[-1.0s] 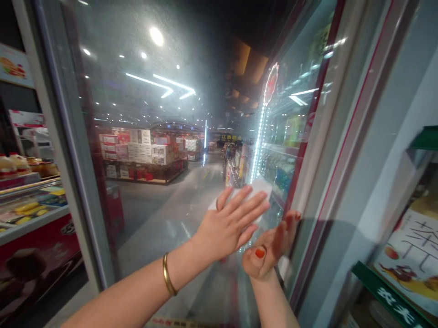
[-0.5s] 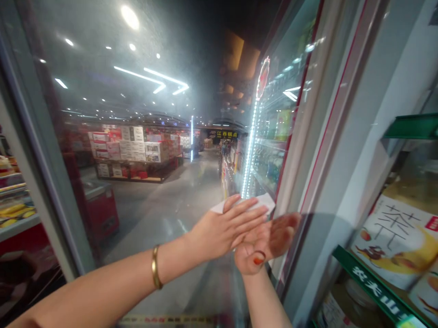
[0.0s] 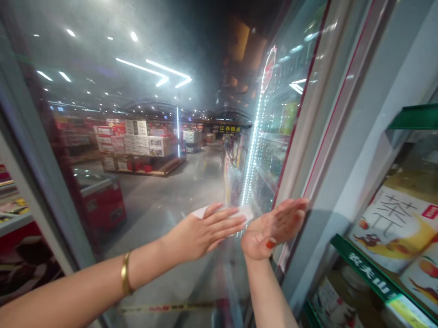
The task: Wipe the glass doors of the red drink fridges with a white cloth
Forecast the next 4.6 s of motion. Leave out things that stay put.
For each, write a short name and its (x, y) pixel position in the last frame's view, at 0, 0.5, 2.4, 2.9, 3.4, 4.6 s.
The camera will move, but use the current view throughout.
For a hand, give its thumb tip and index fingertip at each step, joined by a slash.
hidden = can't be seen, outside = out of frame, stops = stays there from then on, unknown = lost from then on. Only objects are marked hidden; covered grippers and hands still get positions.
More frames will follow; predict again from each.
white cloth: (222, 217) (128, 223) (186, 212) (196, 214) (147, 214) (162, 178)
left hand: (222, 237)/(240, 222) (154, 222)/(139, 199) (201, 224)/(208, 203) (211, 226)/(219, 205) (174, 223)/(171, 202) (185, 194)/(169, 166)
right hand: (255, 227)/(279, 210) (189, 212)/(185, 191) (211, 226)/(231, 189) (274, 241)/(284, 197) (239, 221)/(256, 193) (215, 209)/(219, 193)

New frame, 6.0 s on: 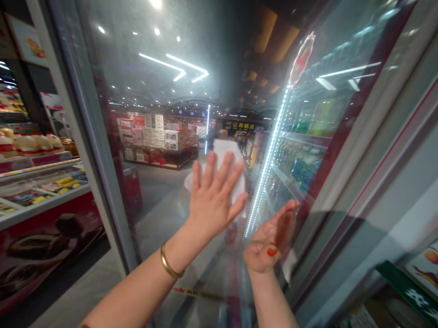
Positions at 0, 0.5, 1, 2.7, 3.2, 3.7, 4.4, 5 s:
white cloth: (220, 170) (252, 174) (281, 196) (141, 204) (141, 201) (177, 200) (265, 233) (243, 256)
left hand: (240, 198)/(240, 167) (263, 205)/(275, 175) (281, 227)/(297, 202) (170, 210)/(138, 191) (170, 209)/(138, 192) (206, 214)/(192, 192) (265, 249)/(288, 237) (245, 271)/(266, 259)

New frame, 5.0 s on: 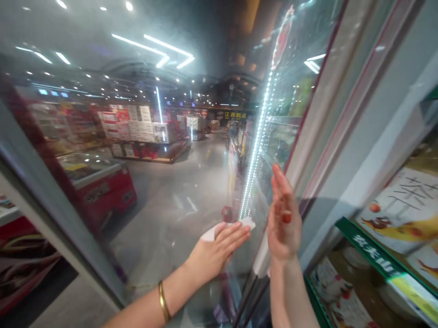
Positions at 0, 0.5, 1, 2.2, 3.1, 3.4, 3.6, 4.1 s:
white cloth: (228, 231) (143, 236) (141, 238) (198, 173) (257, 183) (187, 195) (226, 187) (140, 196)
left hand: (230, 243)/(247, 231) (162, 234)/(148, 216) (158, 231)/(141, 216) (212, 188)/(213, 162) (255, 205)/(273, 187) (209, 211)/(219, 192) (233, 207)/(243, 183) (165, 206)/(153, 182)
right hand: (279, 217)/(277, 178) (224, 217)/(239, 199) (223, 223)/(233, 203) (253, 216)/(259, 191) (280, 233)/(299, 200) (272, 238)/(282, 209) (247, 241)/(254, 210) (222, 250)/(221, 218)

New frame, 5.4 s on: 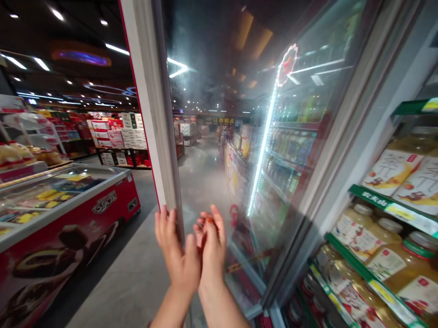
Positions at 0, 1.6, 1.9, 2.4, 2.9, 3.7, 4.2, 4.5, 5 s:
white cloth: hidden hidden hidden hidden hidden outside outside (415, 221) (381, 200)
red-framed glass fridge door: (246, 159) outside stops

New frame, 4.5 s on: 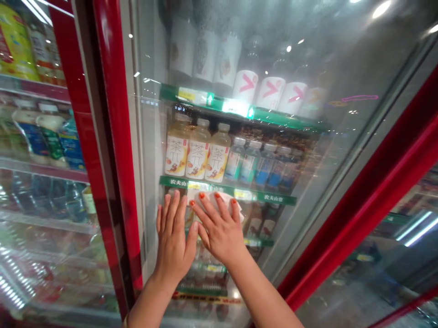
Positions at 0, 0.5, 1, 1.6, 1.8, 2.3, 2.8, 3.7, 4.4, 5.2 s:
white cloth: (212, 200) (196, 199) (197, 208) (216, 210) (230, 172) (207, 176) (196, 177) (258, 179) (302, 214) (261, 203)
left hand: (192, 221)/(185, 198) (168, 221)/(160, 197) (167, 221)/(163, 195) (172, 210)/(168, 184) (167, 213)/(158, 181) (166, 217)/(153, 182) (168, 215)/(156, 181) (214, 211)/(218, 184) (252, 223)/(268, 204) (219, 212)/(225, 189)
right hand: (204, 220)/(198, 201) (186, 213)/(180, 192) (190, 220)/(180, 201) (204, 218)/(195, 201) (208, 192)/(209, 169) (190, 196)/(181, 173) (186, 197)/(178, 174) (243, 200)/(250, 178) (276, 223)/(290, 206) (245, 220)/(252, 200)

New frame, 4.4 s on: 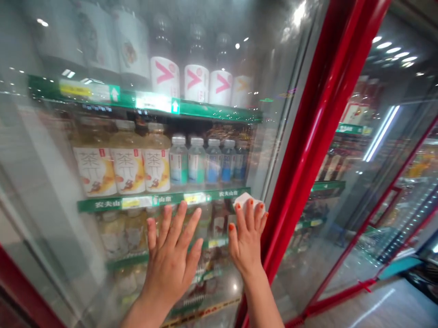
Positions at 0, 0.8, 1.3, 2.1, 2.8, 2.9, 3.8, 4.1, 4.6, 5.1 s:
white cloth: (248, 206) (206, 206) (182, 228) (199, 192) (118, 248) (149, 244) (143, 228) (122, 178) (125, 174) (157, 166)
left hand: (196, 233)/(201, 210) (152, 233)/(138, 207) (112, 250)/(94, 221) (65, 272)/(42, 238) (56, 273)/(12, 238) (60, 274)/(23, 237) (76, 233)/(41, 202) (75, 212)/(36, 176) (82, 218)/(47, 185) (89, 217)/(49, 185)
right hand: (229, 221)/(233, 202) (194, 229)/(192, 206) (175, 244)/(167, 223) (174, 221)/(176, 197) (112, 263)/(82, 248) (139, 255)/(118, 238) (133, 243)/(104, 230) (103, 216)/(72, 189) (107, 208)/(81, 176) (137, 201)/(122, 169)

